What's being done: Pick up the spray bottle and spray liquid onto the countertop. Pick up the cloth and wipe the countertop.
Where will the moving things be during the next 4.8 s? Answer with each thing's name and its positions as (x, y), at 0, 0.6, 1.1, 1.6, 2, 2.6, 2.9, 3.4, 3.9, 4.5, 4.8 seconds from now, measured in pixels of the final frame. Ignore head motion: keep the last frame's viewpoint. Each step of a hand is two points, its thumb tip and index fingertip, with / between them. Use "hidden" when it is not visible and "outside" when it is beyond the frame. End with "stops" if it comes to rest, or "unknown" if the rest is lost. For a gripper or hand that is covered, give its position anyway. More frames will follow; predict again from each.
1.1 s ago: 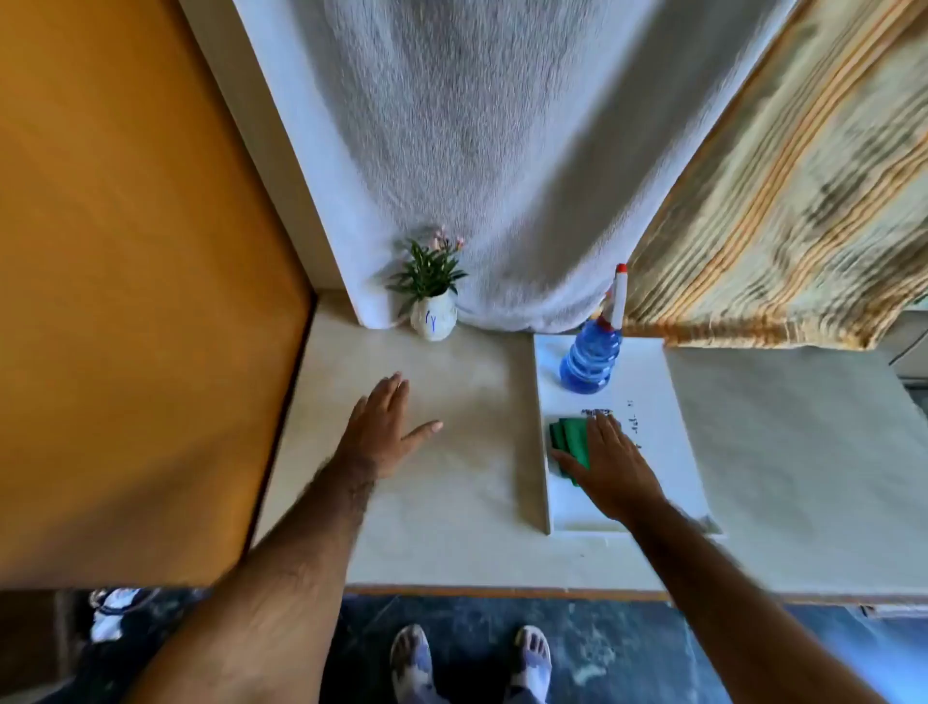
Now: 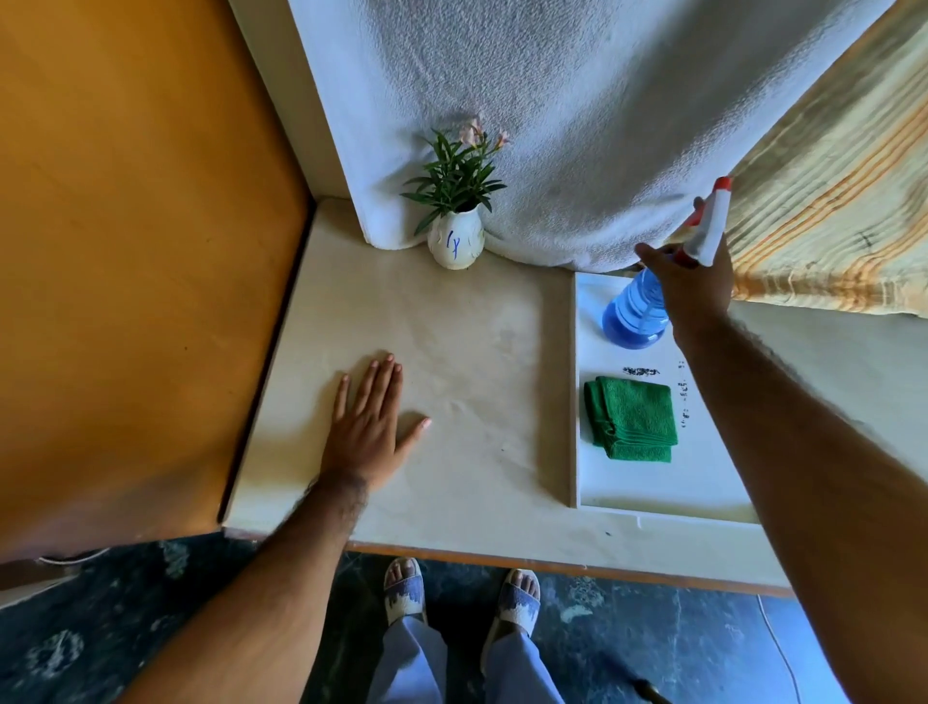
blue spray bottle: (657, 290) (575, 298) (506, 358) (505, 358) (555, 299) (664, 284) (661, 291) (670, 289) stops
folded green cloth: (631, 418) (631, 418) (631, 418) (631, 418) (631, 418) (631, 418) (631, 418) (631, 418) (627, 404) (439, 267) (443, 268)
right hand: (636, 251)/(680, 218) (546, 247)/(553, 235) (463, 288)/(477, 301) (467, 284)/(479, 301) (548, 243)/(543, 243) (673, 218)/(691, 211) (665, 224)/(687, 249) (609, 455)/(641, 399) (652, 443)/(635, 391) (459, 277)/(439, 255) (460, 279)/(439, 258)

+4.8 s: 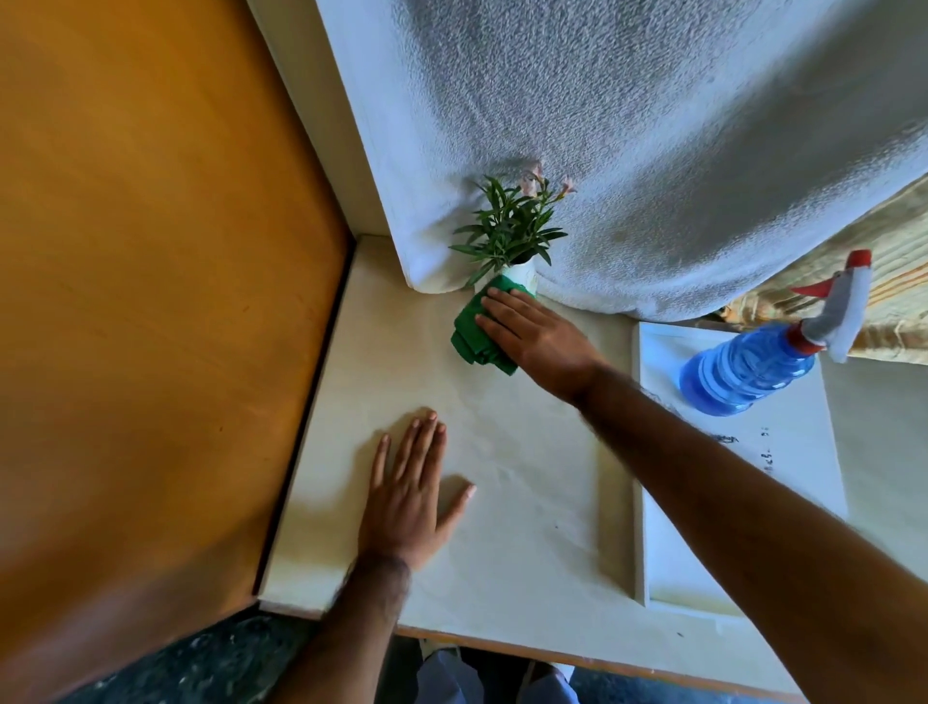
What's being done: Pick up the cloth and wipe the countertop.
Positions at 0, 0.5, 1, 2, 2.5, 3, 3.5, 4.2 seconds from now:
folded green cloth: (494, 325) (490, 317) (491, 344) (496, 330) (494, 327) (490, 343) (487, 348) (655, 414)
right hand: (512, 334)/(490, 312) (505, 321)/(482, 304) (513, 349)/(484, 332) (513, 337)/(488, 319) (517, 337)/(492, 314) (515, 350)/(487, 329) (530, 364)/(486, 335) (682, 443)/(650, 384)

